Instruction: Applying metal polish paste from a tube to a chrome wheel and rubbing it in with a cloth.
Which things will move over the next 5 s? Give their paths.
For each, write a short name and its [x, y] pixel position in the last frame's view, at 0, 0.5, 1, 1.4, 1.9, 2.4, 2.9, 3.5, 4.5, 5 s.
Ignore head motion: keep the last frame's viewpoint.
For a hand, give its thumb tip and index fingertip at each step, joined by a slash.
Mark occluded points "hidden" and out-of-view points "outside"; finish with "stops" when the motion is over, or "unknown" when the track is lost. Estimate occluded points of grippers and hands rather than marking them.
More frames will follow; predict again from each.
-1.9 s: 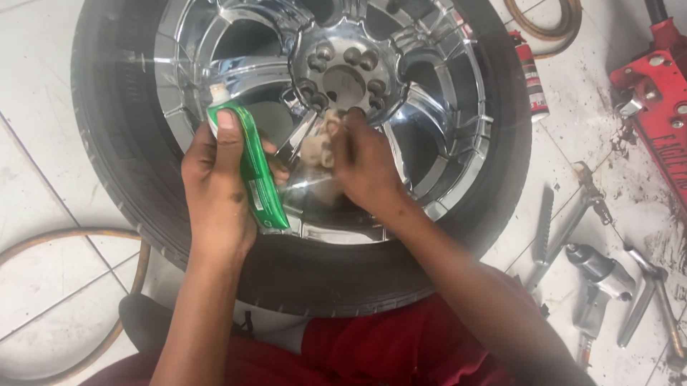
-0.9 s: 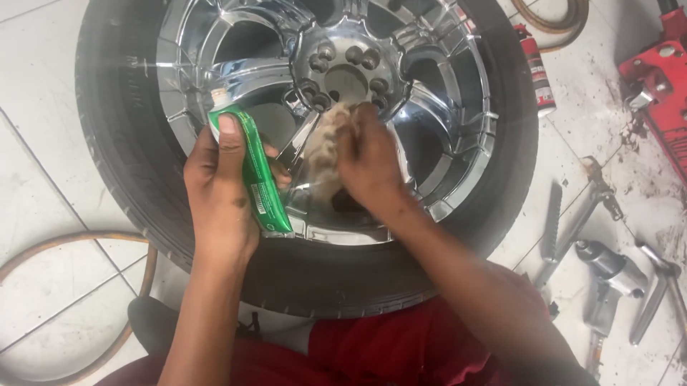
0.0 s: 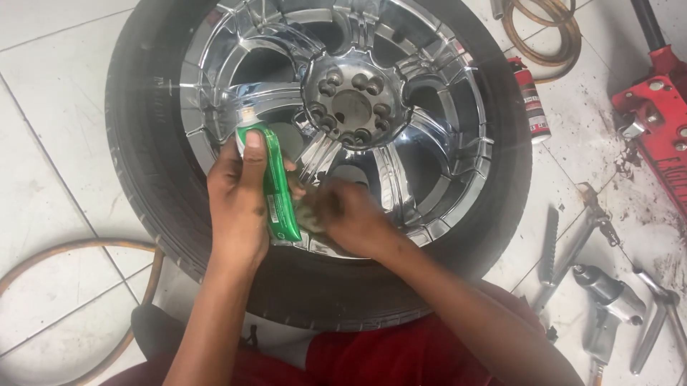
green metal polish tube: [270, 177] [275, 178] [277, 183] [281, 180] [277, 180] [278, 177] [276, 175] [272, 176] [362, 127] [346, 110]
beige polishing cloth: [308, 212] [324, 168] [327, 169] [327, 164] [380, 154] [349, 155] [347, 135] [347, 155] [367, 152] [359, 163]
left hand: [250, 140]/[275, 147] [257, 141]/[278, 149] [260, 142]/[281, 152] [264, 141]/[282, 152] [274, 144]/[282, 151] [272, 144]/[281, 144] [270, 141]/[282, 138] [261, 141]/[278, 145] [359, 182]/[363, 154] [339, 154]/[349, 142]
right hand: [317, 202]/[320, 203] [332, 175]/[337, 174] [334, 160]/[337, 160] [337, 162]/[340, 160] [387, 167]/[393, 149] [361, 146]/[359, 127] [354, 135]/[362, 122] [359, 155]/[358, 143] [367, 154]/[367, 144] [365, 176]/[361, 155]

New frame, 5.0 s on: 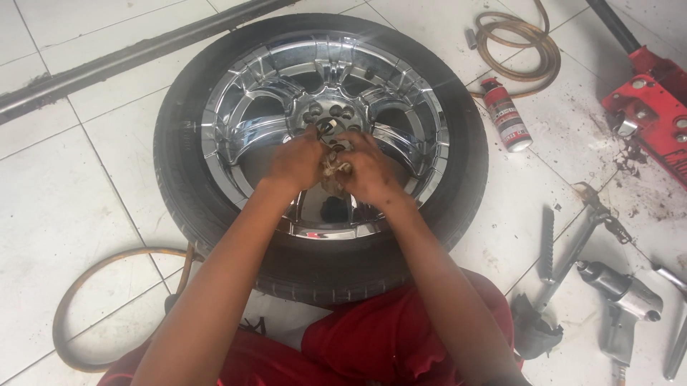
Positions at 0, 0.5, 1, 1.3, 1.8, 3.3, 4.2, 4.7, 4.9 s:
green metal polish tube: [320, 133] [311, 135] [307, 145] [307, 141] [316, 132] [317, 128] stops
beige polishing cloth: [334, 170] [328, 164] [330, 168] [328, 160] [329, 169] [330, 152] [331, 162] stops
left hand: [319, 166]/[326, 157] [324, 163]/[325, 151] [320, 164]/[324, 147] [326, 167]/[321, 148] [317, 163]/[319, 151] [321, 158]/[320, 139] stops
right hand: [339, 179]/[333, 163] [338, 172]/[338, 157] [333, 178]/[326, 146] [335, 159]/[331, 151] [332, 172]/[323, 159] [326, 166]/[322, 146] stops

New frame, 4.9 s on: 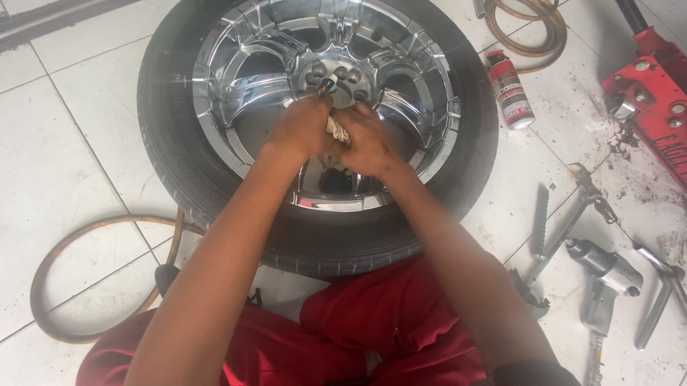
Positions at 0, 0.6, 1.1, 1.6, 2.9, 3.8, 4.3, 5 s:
green metal polish tube: [323, 94] [323, 94] [322, 96] [323, 94] [324, 97] [288, 133] stops
beige polishing cloth: [336, 132] [340, 128] [340, 128] [341, 128] [341, 131] [325, 129] [348, 114] [325, 132]
left hand: [331, 139]/[328, 111] [333, 140]/[328, 111] [331, 142]/[327, 112] [334, 140]/[329, 112] [334, 144]/[331, 113] [309, 142]/[305, 110] [303, 141]/[299, 108] [303, 143]/[300, 112]
right hand: [334, 144]/[332, 122] [340, 139]/[341, 113] [340, 141]/[345, 119] [339, 138]/[344, 121] [337, 143]/[345, 122] [331, 144]/[337, 121] [385, 107]/[380, 71] [321, 155]/[329, 121]

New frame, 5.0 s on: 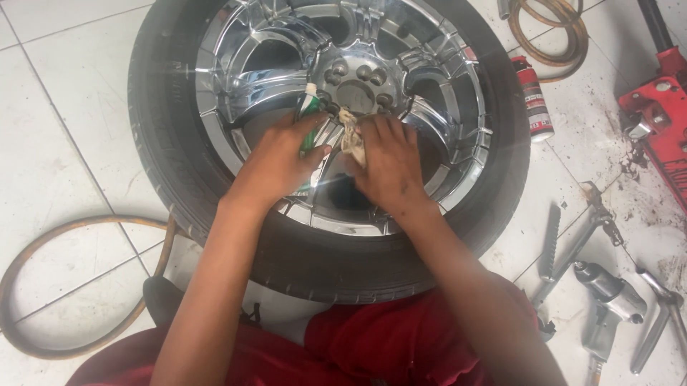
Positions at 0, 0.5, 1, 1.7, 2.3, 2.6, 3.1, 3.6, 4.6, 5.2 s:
green metal polish tube: [308, 135] [298, 135] [298, 133] [316, 114] [323, 122] [352, 121] [364, 174] [365, 185] [381, 184] [380, 191]
beige polishing cloth: [352, 137] [350, 142] [338, 182] [361, 158] [375, 199] [417, 151] [406, 203] [402, 216] [411, 205] [415, 211]
left hand: [327, 150]/[325, 112] [315, 141]/[315, 112] [312, 136]/[316, 113] [310, 132]/[331, 110] [322, 138]/[332, 112] [346, 140]/[345, 116] [368, 179]/[376, 152] [365, 185]/[375, 160] [379, 199]/[368, 187] [379, 200]/[370, 190]
right hand: [344, 162]/[359, 126] [349, 149]/[362, 131] [336, 175]/[337, 171] [383, 180]/[365, 162] [398, 201]/[381, 188] [407, 178]/[397, 170] [400, 181]/[428, 141] [390, 194]/[402, 170] [411, 176]/[432, 155] [401, 192]/[433, 158]

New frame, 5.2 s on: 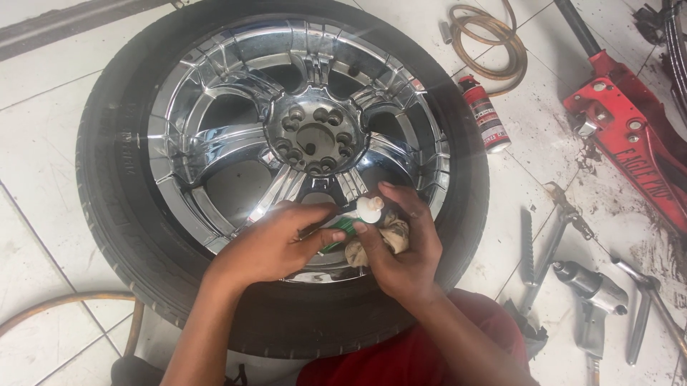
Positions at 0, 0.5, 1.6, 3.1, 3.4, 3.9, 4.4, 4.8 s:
green metal polish tube: [342, 225] [343, 227] [280, 153] [285, 154] [283, 155] [278, 155] stops
left hand: [342, 235]/[333, 225] [341, 236]/[331, 230] [291, 171]/[302, 158] [291, 173]/[300, 160] [288, 175]/[296, 156] [286, 176]/[295, 161] stops
right hand: [362, 224]/[387, 188] [360, 226]/[383, 193] [360, 221]/[352, 171] [387, 247]/[351, 206] [394, 232]/[341, 226] [407, 221]/[359, 176] [411, 222]/[365, 175] [414, 227]/[361, 221]

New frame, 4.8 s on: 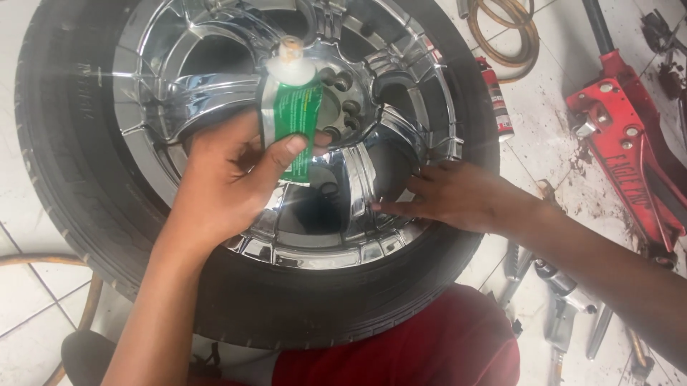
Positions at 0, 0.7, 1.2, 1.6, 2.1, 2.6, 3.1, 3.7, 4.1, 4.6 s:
green metal polish tube: [290, 116] [287, 115] [289, 112] [292, 115] [293, 118] [296, 116] [308, 118] [289, 110] [286, 109] [291, 100]
beige polishing cloth: hidden hidden hidden hidden hidden hidden hidden [412, 129] [370, 156] [343, 127]
left hand: [301, 142]/[309, 122] [300, 147]/[307, 133] [301, 145]/[311, 126] [303, 144]/[313, 129] [305, 144]/[317, 128] [308, 140]/[318, 120] [320, 136]/[322, 121] [304, 126]/[304, 104] [301, 126]/[303, 102] [307, 133]/[307, 118]
right hand: [424, 210]/[370, 198] [443, 201]/[372, 222] [412, 214]/[352, 237] [417, 182]/[344, 167] [384, 210]/[345, 147] [366, 195]/[357, 131] [374, 202]/[350, 146] [404, 136]/[430, 65] [372, 186]/[361, 164] [353, 165]/[349, 145]

